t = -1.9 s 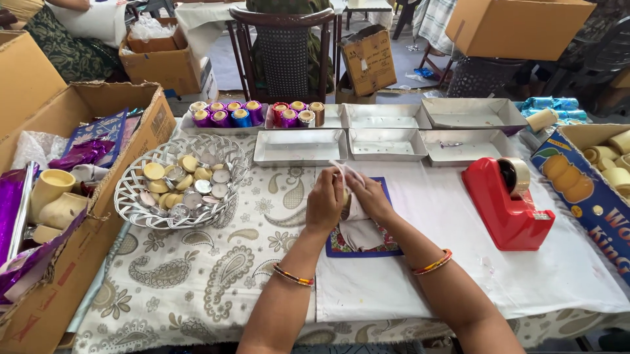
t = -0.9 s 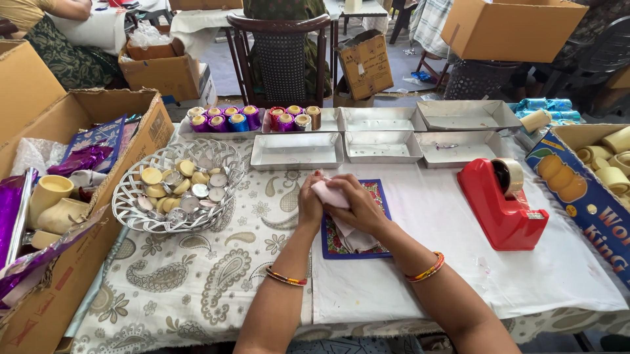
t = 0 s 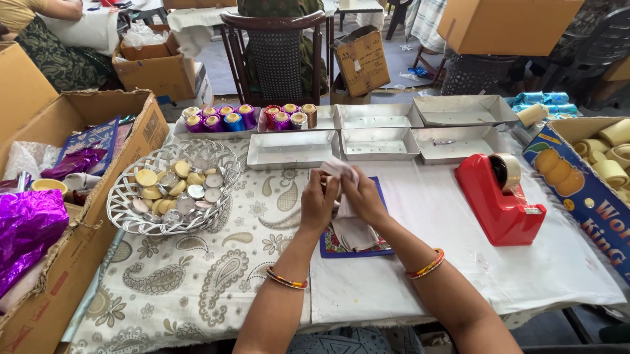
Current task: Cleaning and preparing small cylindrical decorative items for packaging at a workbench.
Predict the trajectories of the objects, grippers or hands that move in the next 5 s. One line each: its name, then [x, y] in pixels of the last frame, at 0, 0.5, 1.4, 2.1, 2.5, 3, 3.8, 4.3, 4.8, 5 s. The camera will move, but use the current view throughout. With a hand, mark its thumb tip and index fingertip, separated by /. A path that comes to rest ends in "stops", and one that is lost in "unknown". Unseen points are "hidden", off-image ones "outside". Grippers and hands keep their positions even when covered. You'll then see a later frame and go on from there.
pale pink cloth: [348, 204] [341, 200] [340, 202] [343, 204] [348, 203] [335, 197] [342, 201] stops
left hand: [336, 179]/[331, 173] [323, 174]/[327, 170] [323, 175]/[323, 165] [330, 179]/[321, 165] [340, 188]/[324, 155] [326, 179]/[319, 169] [324, 174]/[322, 180] stops
right hand: [342, 180]/[340, 173] [338, 191]/[338, 166] [337, 180]/[335, 169] [340, 176]/[339, 170] [349, 170]/[343, 167] [335, 186]/[332, 166] [332, 189]/[337, 163] [330, 193]/[335, 163] stops

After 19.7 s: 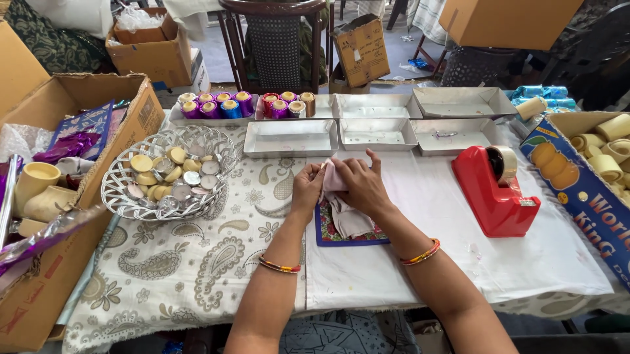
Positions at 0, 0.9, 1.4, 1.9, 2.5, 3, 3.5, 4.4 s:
pale pink cloth: [338, 196] [335, 191] [337, 190] [333, 189] [340, 196] [350, 204] [349, 201] [344, 195]
left hand: [325, 167]/[325, 176] [321, 168]/[322, 172] [318, 164]/[319, 171] [318, 164]/[318, 174] [330, 174]/[329, 173] [342, 182]/[337, 181] [341, 180]/[341, 174] [334, 171]/[332, 180]
right hand: [332, 193]/[333, 158] [334, 187]/[331, 163] [330, 185]/[332, 159] [333, 193]/[325, 163] [332, 190]/[334, 154] [342, 194]/[340, 164] [341, 196]/[342, 164] [344, 184]/[345, 161]

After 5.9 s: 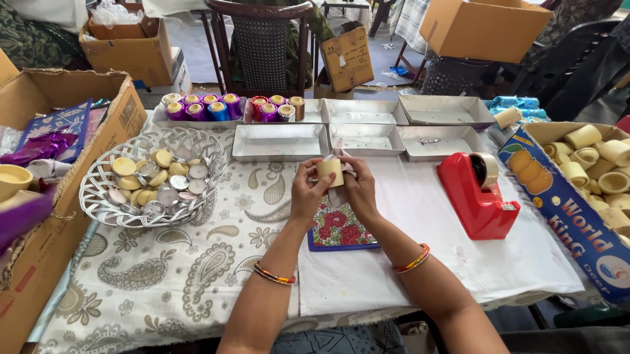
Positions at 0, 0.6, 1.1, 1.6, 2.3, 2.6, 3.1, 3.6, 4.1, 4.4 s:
pale pink cloth: [342, 179] [327, 168] [348, 169] [338, 177] [349, 174] [349, 173] [356, 171] [330, 176] [326, 167] [325, 179]
cream cylindrical cup: [330, 172] [330, 175] [331, 178] hidden hidden hidden [334, 181] [320, 177] [310, 184] hidden
left hand: [330, 173]/[321, 160] [308, 169]/[314, 167] [345, 189]/[332, 158] [327, 190]/[330, 171] [345, 198]/[340, 180] [349, 203]/[339, 182] [348, 181]/[329, 166] [312, 161]/[318, 158] [306, 163]/[314, 164] [316, 165]/[324, 160]
right hand: [346, 171]/[338, 158] [327, 182]/[331, 162] [347, 160]/[351, 159] [333, 172]/[342, 167] [340, 164]/[350, 162] [340, 164]/[349, 161] [360, 150]/[361, 154] [333, 165]/[335, 157] [317, 178]/[323, 160] [325, 172]/[329, 158]

